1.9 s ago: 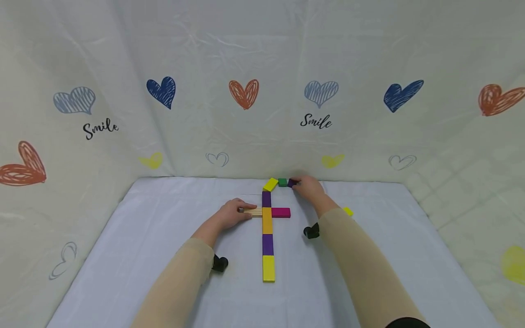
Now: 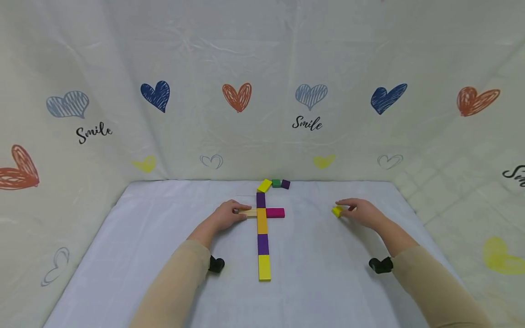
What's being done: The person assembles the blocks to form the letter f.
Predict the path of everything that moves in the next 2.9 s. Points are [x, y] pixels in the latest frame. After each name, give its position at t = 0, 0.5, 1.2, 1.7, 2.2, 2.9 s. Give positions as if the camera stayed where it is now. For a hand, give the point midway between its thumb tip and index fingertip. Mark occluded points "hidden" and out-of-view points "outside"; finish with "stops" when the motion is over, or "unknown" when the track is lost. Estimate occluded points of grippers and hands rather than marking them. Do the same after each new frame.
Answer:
small yellow cube block: [336, 211] [337, 212] [331, 205] [313, 197] [297, 193] [294, 189]
right hand: [345, 209] [344, 213] [338, 205] [320, 198] [304, 194] [300, 191]

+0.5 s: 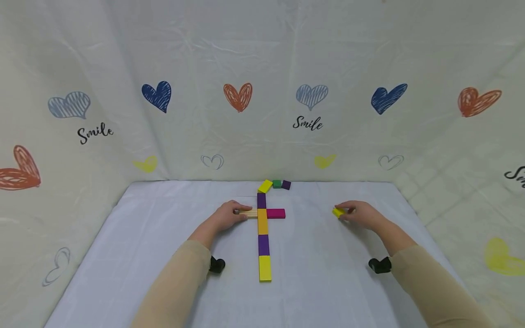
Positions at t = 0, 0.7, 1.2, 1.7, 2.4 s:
small yellow cube block: [338, 212] [332, 205] [314, 197] [298, 194] [295, 189]
right hand: [345, 214] [339, 206] [321, 198] [305, 194] [301, 191]

